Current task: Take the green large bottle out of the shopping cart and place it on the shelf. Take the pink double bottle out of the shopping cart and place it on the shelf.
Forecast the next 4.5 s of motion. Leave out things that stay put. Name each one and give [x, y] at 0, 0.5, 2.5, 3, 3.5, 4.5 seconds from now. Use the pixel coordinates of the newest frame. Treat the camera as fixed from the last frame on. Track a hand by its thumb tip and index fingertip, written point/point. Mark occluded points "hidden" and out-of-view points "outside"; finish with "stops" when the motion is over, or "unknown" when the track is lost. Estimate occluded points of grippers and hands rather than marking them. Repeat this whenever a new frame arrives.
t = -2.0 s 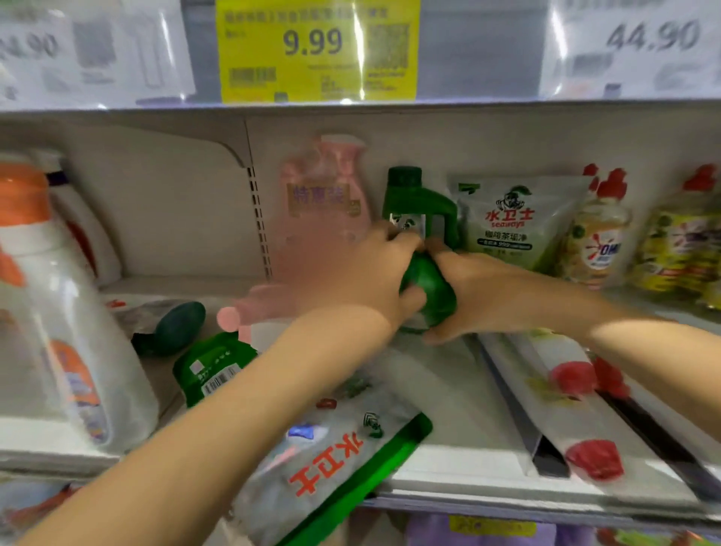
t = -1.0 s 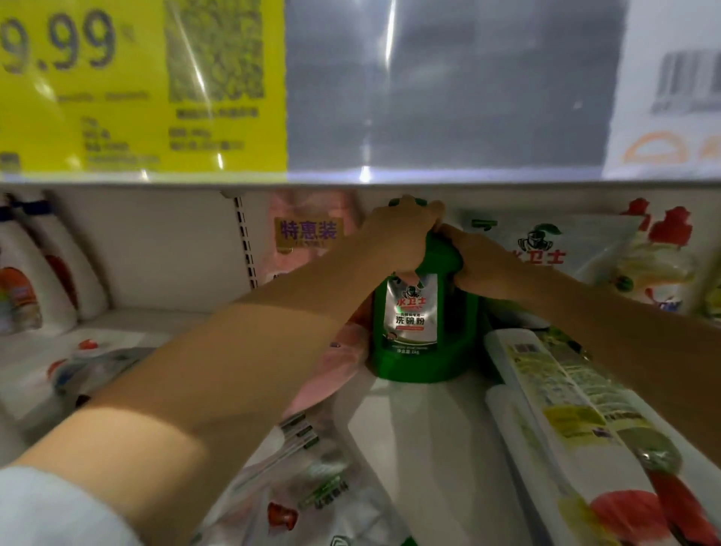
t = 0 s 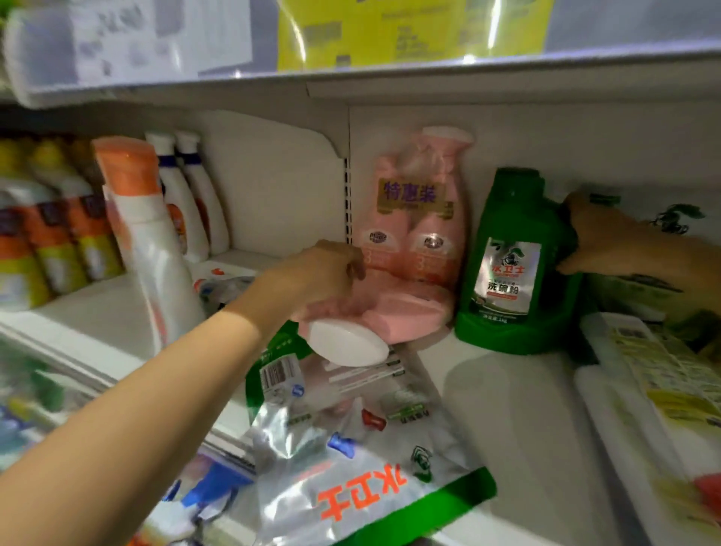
pink double-bottle pack: [377, 310] [367, 304] [404, 232] [416, 256] stops
silver and green dishwasher pod bag: [360, 439] [360, 439] [360, 439] [387, 445] [353, 434] [426, 317]
left hand: [351, 279]/[362, 278] [339, 292]/[355, 287] [394, 209]/[392, 140] [387, 316]/[400, 293] [355, 420]/[380, 396] [357, 290]/[365, 289]
right hand: [557, 275]/[561, 226] [321, 401]/[309, 310] [429, 201]/[434, 116] unknown

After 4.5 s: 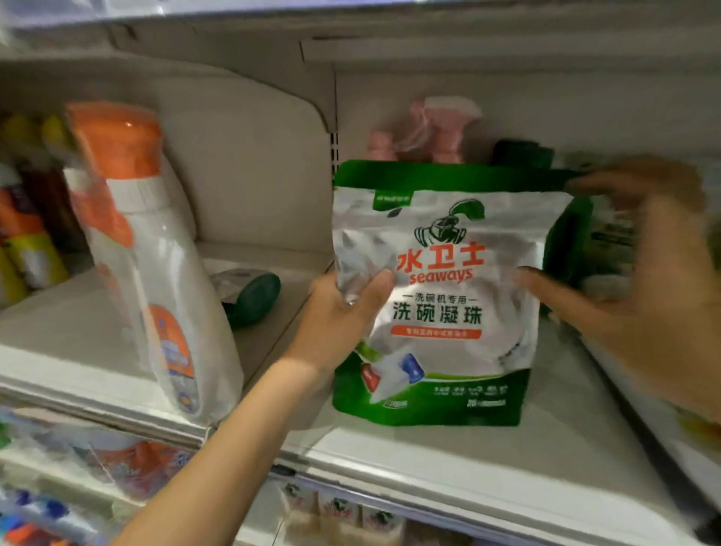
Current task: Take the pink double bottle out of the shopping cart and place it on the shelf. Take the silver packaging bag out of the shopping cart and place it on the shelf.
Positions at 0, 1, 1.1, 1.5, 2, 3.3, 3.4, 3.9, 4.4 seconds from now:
silver and green dishwasher pod bag: [442, 295] [437, 382] [446, 427] hidden hidden hidden hidden hidden hidden
left hand: [392, 274]/[402, 272] [344, 342]/[345, 344] [335, 383]/[340, 374] unknown
right hand: [508, 275]/[551, 189] [526, 323]/[491, 306] [568, 371]/[495, 334] unknown

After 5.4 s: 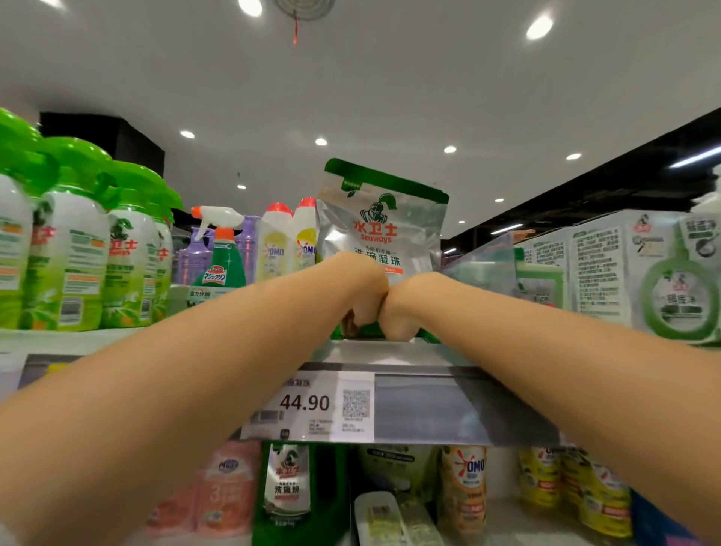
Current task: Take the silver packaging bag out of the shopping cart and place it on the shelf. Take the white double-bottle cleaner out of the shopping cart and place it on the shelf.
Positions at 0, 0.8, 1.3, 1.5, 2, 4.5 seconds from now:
silver and green dishwasher pod bag: [380, 242] [393, 252] [407, 239] [407, 239] hidden hidden
left hand: [359, 319]/[360, 312] [352, 302]/[353, 297] [401, 267]/[388, 279] [371, 511]/[341, 541] outside outside
right hand: [379, 310]/[370, 309] [372, 315]/[362, 314] [371, 303]/[359, 295] outside outside unknown

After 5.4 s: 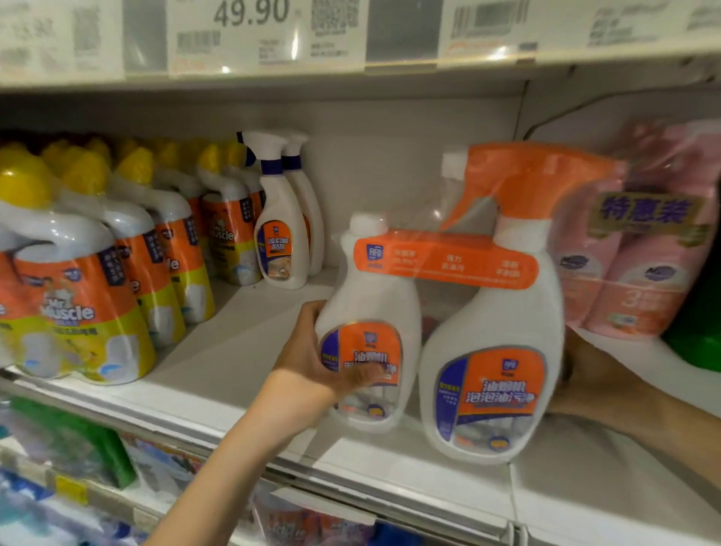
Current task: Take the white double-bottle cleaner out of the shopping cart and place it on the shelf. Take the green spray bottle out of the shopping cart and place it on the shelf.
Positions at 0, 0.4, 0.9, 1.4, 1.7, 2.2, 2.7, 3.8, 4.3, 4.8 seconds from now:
white double-bottle cleaner with orange trigger: [439, 326] [422, 293] [406, 264] [411, 275] stops
green spray bottle: hidden [618, 419] [626, 448] [577, 419] [529, 392] [489, 354] [492, 378] hidden hidden hidden
left hand: [387, 380]/[349, 310] [372, 346]/[344, 287] [371, 305]/[337, 268] [342, 302]/[299, 262] [391, 361]/[387, 326] [492, 413]/[468, 341] [493, 405]/[478, 371] unknown

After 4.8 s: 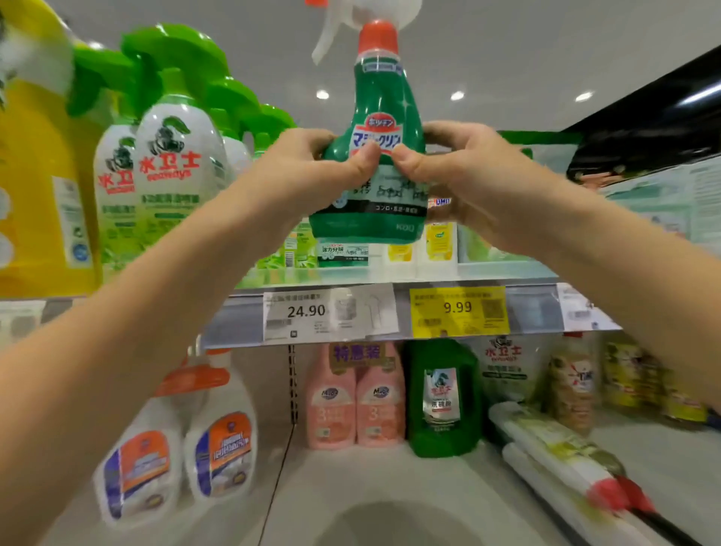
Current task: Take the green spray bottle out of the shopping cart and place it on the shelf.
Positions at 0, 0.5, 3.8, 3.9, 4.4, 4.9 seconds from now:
white double-bottle cleaner with orange trigger: [180, 439] [180, 439] [180, 439] [180, 439] [180, 439] [190, 421]
green spray bottle: [374, 141] [366, 201] [344, 236] [344, 236] [344, 236] hidden
left hand: [381, 150]/[377, 161] [380, 221]/[365, 223] [361, 213]/[359, 226] [371, 179]/[366, 197] outside [134, 483]/[106, 423]
right hand: [388, 154]/[378, 145] [374, 225]/[364, 197] [362, 226]/[357, 230] [352, 203]/[345, 208] outside [231, 467]/[255, 418]

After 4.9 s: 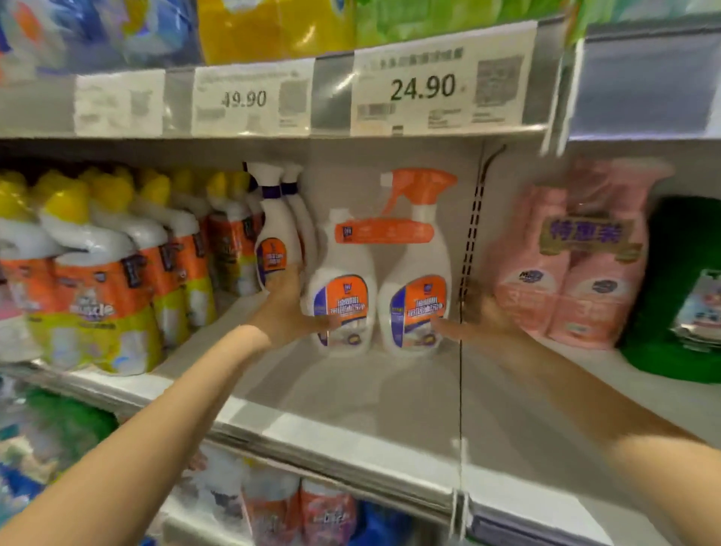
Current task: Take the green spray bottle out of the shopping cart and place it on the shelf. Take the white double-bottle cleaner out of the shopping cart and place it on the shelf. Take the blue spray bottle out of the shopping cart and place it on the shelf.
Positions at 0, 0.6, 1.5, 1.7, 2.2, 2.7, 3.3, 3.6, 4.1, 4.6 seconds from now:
white double-bottle cleaner with orange trigger: [380, 276] [386, 291] [382, 307] [400, 303] [420, 329] [420, 329] [420, 329] [420, 329] hidden hidden
blue spray bottle: [381, 527] [381, 527] [381, 527] [381, 527] [381, 527] [375, 526] [380, 536] [381, 517] [394, 492] [404, 441]
left hand: [342, 320]/[310, 261] [340, 328]/[336, 288] [260, 314]/[308, 334] [270, 319]/[295, 337] outside outside outside/[358, 541] [376, 523]/[361, 486] [374, 492]/[355, 456] [387, 538]/[384, 481]
right hand: [433, 328]/[449, 285] [434, 335]/[434, 321] [448, 393]/[455, 384] [442, 413]/[462, 382] outside outside/[337, 541] outside/[373, 519] [377, 529]/[380, 492] unknown

